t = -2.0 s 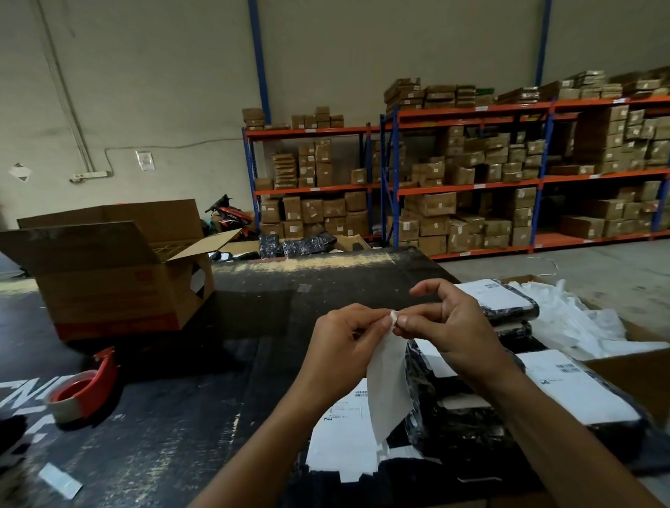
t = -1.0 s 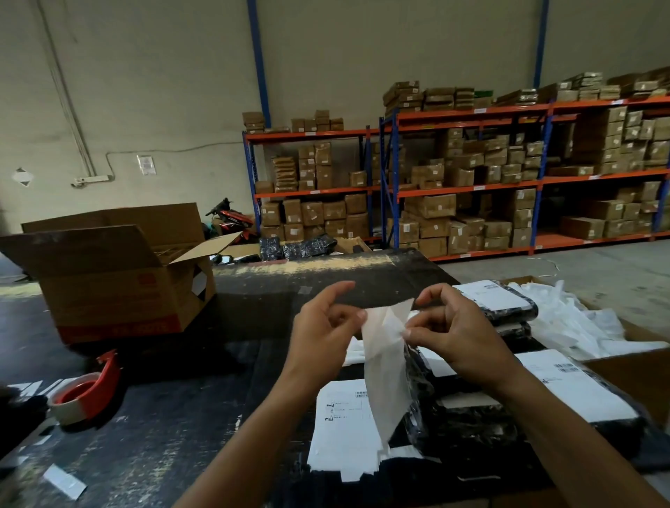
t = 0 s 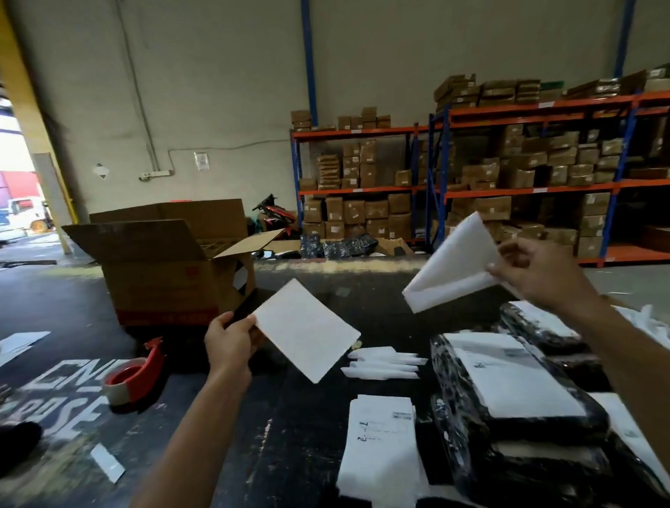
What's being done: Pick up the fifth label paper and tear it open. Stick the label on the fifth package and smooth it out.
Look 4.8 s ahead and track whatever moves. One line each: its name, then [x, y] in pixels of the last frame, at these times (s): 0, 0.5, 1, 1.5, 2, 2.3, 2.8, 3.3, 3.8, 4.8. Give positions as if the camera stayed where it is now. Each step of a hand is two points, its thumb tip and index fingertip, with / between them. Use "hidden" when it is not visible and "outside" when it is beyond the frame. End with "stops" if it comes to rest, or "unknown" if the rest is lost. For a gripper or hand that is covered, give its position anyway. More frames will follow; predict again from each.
white shipping label: [307, 329] [285, 352] [333, 297] [498, 243] [591, 244] [580, 277] [560, 302] [557, 307] [557, 318] [547, 328]
white label backing paper: [455, 267] [393, 330] [386, 346] hidden hidden hidden hidden hidden hidden hidden
black plastic-wrapped package: [543, 327] [543, 327] [543, 327] [543, 327] [543, 327] [543, 327] [543, 327] [543, 327] [622, 300] [598, 305]
left hand: [253, 315]/[235, 308] [262, 310]/[246, 301] [313, 265]/[298, 259] [442, 207]/[437, 206] [563, 250]/[539, 228] [555, 280]/[535, 261] [538, 302]/[515, 281] [532, 310]/[520, 291] [536, 310]/[513, 280] [536, 306]/[511, 301]
right hand: [485, 266]/[489, 251] [394, 322]/[383, 313] [344, 289]/[340, 267] [524, 235]/[518, 219] [620, 244]/[616, 224] [607, 280]/[603, 262] [584, 304]/[579, 289] [579, 312]/[571, 296] [571, 311]/[569, 288] [540, 299]/[537, 293]

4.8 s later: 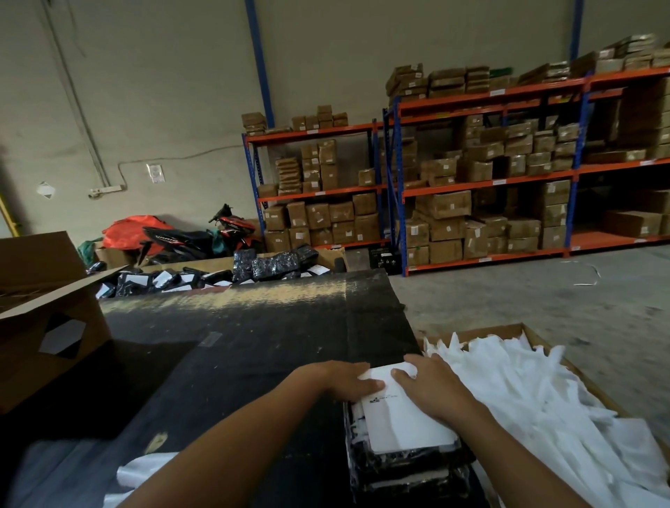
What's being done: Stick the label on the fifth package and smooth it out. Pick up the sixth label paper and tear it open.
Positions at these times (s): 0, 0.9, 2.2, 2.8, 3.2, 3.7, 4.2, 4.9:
white shipping label: [403, 411] [405, 406] [405, 386] outside outside outside outside outside
black plastic-wrapped package: [406, 424] [407, 418] [405, 397] outside outside outside outside outside
left hand: [382, 381]/[367, 364] [381, 391]/[361, 364] [401, 454]/[380, 369] outside outside outside outside outside
right hand: [394, 366]/[403, 351] [414, 384]/[411, 358] [427, 437]/[435, 391] outside outside outside outside outside

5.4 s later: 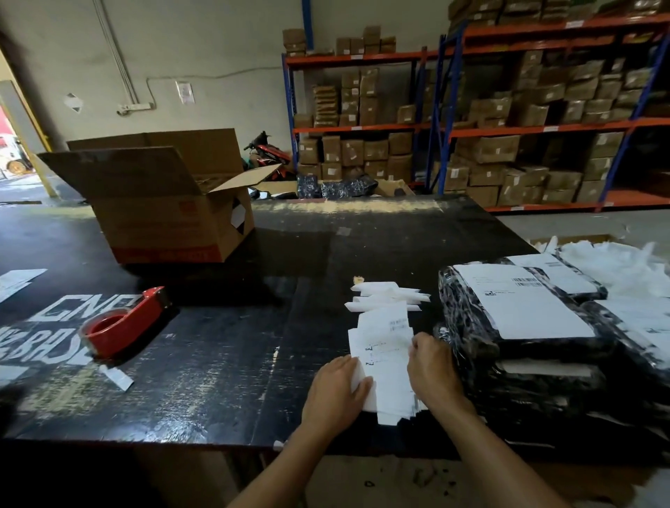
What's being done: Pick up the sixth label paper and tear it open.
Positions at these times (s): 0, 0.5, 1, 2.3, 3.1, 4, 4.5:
white shipping label: [385, 346] [370, 303] [391, 290] [442, 338] [387, 236] [297, 271] [369, 240]
white label backing paper: [385, 346] [370, 304] [390, 291] [443, 337] [424, 237] [391, 272] [376, 310]
left hand: [369, 371]/[362, 363] [350, 286]/[344, 270] [382, 264]/[386, 229] [416, 256]/[410, 226] [323, 218]/[310, 197] [268, 238]/[257, 228] [336, 193]/[324, 183]
right hand: [417, 346]/[410, 352] [397, 307]/[398, 317] [455, 258]/[451, 241] [425, 267]/[444, 246] [458, 227]/[468, 206] [391, 259]/[379, 254] [375, 231]/[368, 206]

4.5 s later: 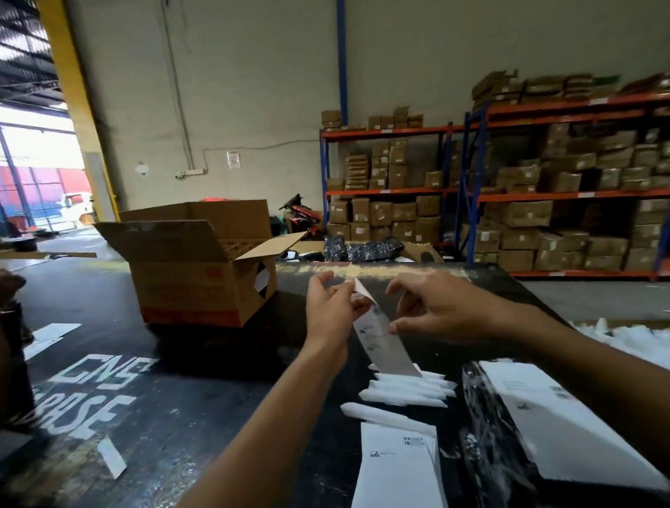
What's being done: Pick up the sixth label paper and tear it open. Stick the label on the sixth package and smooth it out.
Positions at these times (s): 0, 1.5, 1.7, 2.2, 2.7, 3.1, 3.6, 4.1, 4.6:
white shipping label: [381, 335] [634, 309] [628, 331] [609, 359] [602, 363] [598, 367] [599, 374] [594, 377] [594, 380]
left hand: [349, 280]/[339, 267] [599, 289]/[584, 269] [594, 312]/[580, 294] [575, 336]/[567, 324] [566, 346]/[557, 336] [564, 356]/[550, 344] [560, 351]/[547, 325] [575, 365]/[549, 341] [576, 360]/[545, 337]
right hand: [388, 325]/[382, 295] [660, 304]/[649, 274] [648, 327]/[637, 302] [626, 352]/[618, 333] [618, 356]/[609, 334] [609, 362]/[601, 337] [605, 364]/[601, 331] [593, 355]/[584, 341] [586, 348]/[578, 337]

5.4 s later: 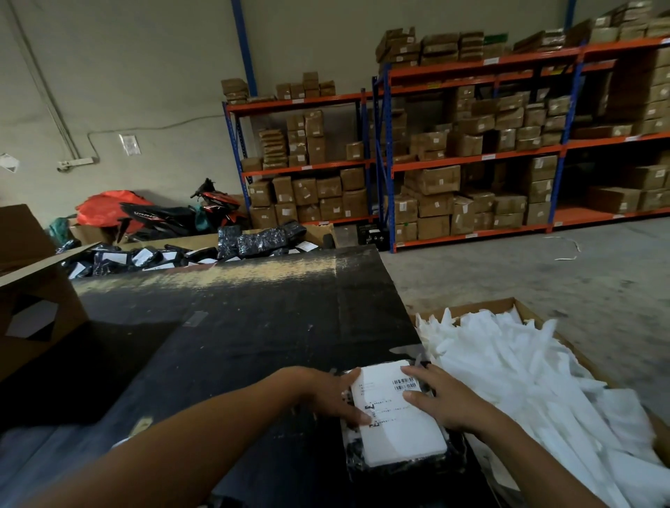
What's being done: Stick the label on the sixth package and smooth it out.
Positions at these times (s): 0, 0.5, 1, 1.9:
white shipping label: [397, 413] [396, 413] [394, 412] [428, 350]
black plastic-wrapped package: [401, 422] [398, 424] [396, 423] [437, 376]
left hand: [369, 417]/[357, 362] [368, 448]/[358, 375] [378, 460]/[359, 375] [412, 415]/[378, 313]
right hand: [402, 390]/[399, 364] [414, 412]/[405, 378] [399, 424]/[406, 376] [448, 374]/[463, 314]

